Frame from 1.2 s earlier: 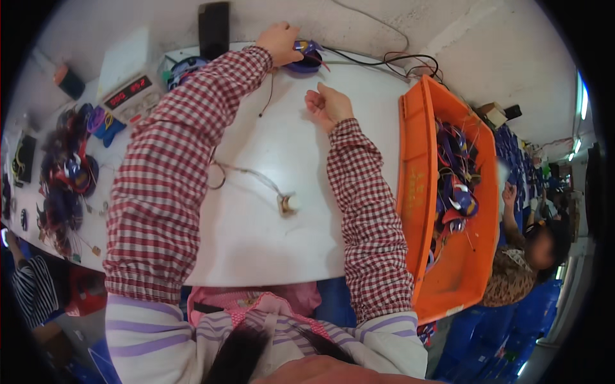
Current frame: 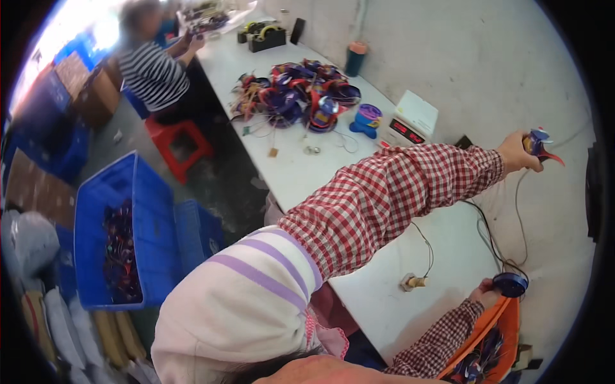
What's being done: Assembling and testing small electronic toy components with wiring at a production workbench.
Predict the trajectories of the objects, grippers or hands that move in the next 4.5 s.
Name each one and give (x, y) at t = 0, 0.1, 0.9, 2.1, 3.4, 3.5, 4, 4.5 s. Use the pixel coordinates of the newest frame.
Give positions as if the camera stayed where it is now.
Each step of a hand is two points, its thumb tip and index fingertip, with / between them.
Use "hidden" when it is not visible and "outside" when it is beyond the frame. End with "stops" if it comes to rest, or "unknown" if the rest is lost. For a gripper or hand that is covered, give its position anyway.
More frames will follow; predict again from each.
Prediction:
purple toy figure with red wings: (536, 144) (522, 128) (372, 194) (355, 196) stops
round blue wheeled toy base: (510, 284) (516, 289) (378, 263) stops
purple toy figure with red wings: hidden (433, 198) (433, 198) (440, 197) (438, 185) (441, 186) (442, 195) (442, 193)
round blue wheeled toy base: (433, 166) (433, 166) (433, 166) (433, 166) (427, 187) (429, 188) (431, 195) (432, 192)
wired test plug with white knob: (411, 282) (411, 282) (411, 282) (411, 282) (411, 282) (411, 282) (411, 282) (427, 288)
small circuit board with thin wires: hidden hidden (455, 216) (455, 216) (467, 199) (469, 200) (465, 204) (465, 204)
wire harness with small circuit boards: hidden hidden (315, 264) (355, 248) stops
left hand: (538, 174)/(536, 151) (517, 160)/(517, 135) (367, 219)/(373, 179) (434, 208)/(443, 181) (448, 191)/(442, 170) (451, 191)/(443, 170) (450, 194)/(450, 180) (391, 243)/(391, 240)
right hand: (481, 285)/(483, 286) (488, 288)/(489, 284) (400, 272)/(404, 255) (455, 233)/(460, 228) (469, 200)/(465, 199) (470, 203)/(466, 200) (481, 236)/(481, 234) (419, 286)/(427, 284)

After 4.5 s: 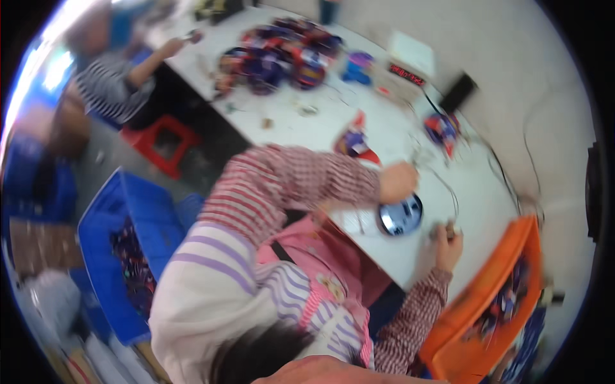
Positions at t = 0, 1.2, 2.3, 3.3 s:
wired test plug with white knob: (449, 230) (411, 219) stops
wire harness with small circuit boards: (374, 207) (374, 207) (325, 214) hidden
left hand: (404, 190)/(404, 187) (393, 199)/(395, 191) (307, 238)/(312, 238) (328, 158)/(332, 155)
right hand: (441, 229)/(448, 225) (405, 221)/(416, 214) (319, 249)/(326, 238) (327, 214)/(322, 211)

